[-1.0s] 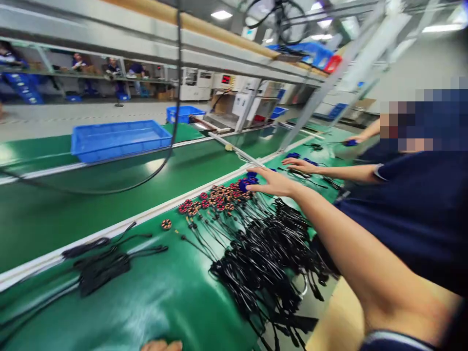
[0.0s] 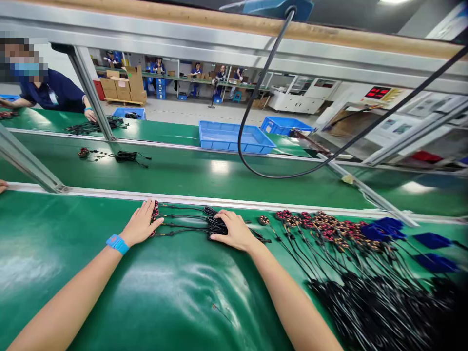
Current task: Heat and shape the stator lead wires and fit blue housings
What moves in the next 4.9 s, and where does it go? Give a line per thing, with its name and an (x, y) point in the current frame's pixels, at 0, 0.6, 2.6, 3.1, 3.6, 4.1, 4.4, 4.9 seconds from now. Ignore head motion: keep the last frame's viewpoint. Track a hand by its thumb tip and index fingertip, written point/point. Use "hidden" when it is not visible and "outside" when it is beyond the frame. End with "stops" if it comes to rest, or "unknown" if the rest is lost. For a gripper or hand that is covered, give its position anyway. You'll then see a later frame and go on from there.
bunch of four stators with black cables: (190, 220) (215, 255) (211, 249) (211, 249) (211, 249) (211, 249) (211, 249) (215, 258)
pair of stators with black cables: (113, 156) (113, 156) (146, 152) (178, 171) (188, 179) (222, 201) (223, 221) (225, 231)
left hand: (163, 218)/(154, 201) (180, 238)/(181, 219) (159, 156)/(159, 149) (196, 187)/(201, 180) (164, 177)/(169, 167) (185, 199)/(188, 192) (191, 213)/(192, 208) (191, 236)/(194, 209)
right hand: (211, 238)/(214, 219) (255, 284)/(253, 262) (187, 241)/(185, 234) (198, 192)/(198, 181) (209, 193)/(211, 189) (258, 221)/(262, 217) (257, 268)/(264, 239) (244, 296)/(250, 247)

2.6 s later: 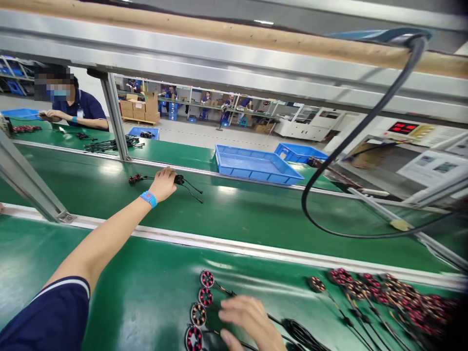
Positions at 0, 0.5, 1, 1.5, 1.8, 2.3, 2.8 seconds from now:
bunch of four stators with black cables: (245, 322) (245, 322) (245, 322) (245, 322) (245, 322) outside outside
pair of stators with black cables: (165, 180) (206, 212) (214, 219) (266, 262) (269, 294) (270, 308) (286, 328)
left hand: (176, 184)/(176, 176) (221, 229)/(227, 220) (179, 208)/(185, 196) (208, 245)/(208, 232) (218, 269)/(215, 256) (219, 309)/(219, 259) (236, 228)/(225, 195)
right hand: (222, 330)/(221, 317) (224, 237)/(225, 222) (240, 241)/(242, 235) (319, 297)/(321, 290) outside/(322, 321) outside/(306, 336) outside/(339, 309)

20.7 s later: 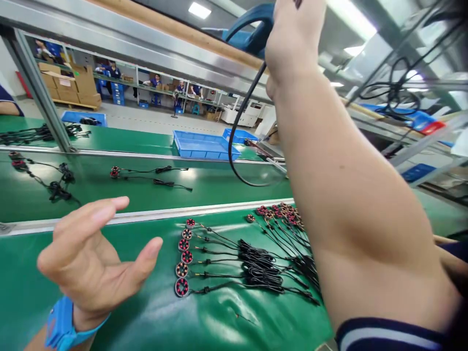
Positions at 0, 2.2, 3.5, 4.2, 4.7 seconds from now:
pair of stators with black cables: (146, 176) (169, 237) stops
pair of stators with black cables: (45, 177) (45, 177) (111, 177) (164, 185) (176, 178)
left hand: (162, 230)/(109, 206) (129, 253)/(127, 250) (125, 239)/(119, 233) (135, 188)/(138, 187) (141, 179)/(144, 177)
right hand: outside/(238, 44) (214, 235)/(199, 223) (136, 190)/(139, 188) (187, 202)/(188, 198) (196, 190)/(198, 188)

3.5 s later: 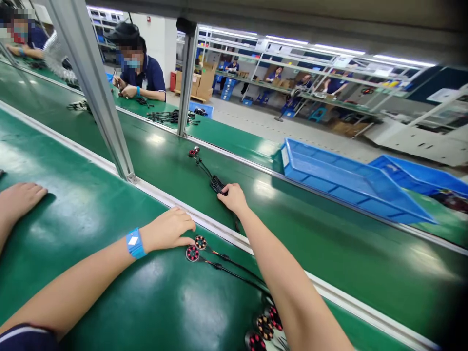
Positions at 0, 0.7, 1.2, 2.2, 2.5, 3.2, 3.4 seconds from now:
pair of stators with black cables: (211, 177) (274, 222) (285, 212) (264, 259) (261, 263) (255, 274) (255, 274)
left hand: (194, 245)/(191, 233) (218, 191)/(221, 191) (228, 184)/(229, 181) (203, 223)/(206, 221) unknown
right hand: (218, 193)/(221, 192) (282, 252)/(286, 247) (302, 240)/(306, 238) (309, 297)/(308, 290) outside/(336, 346) outside outside

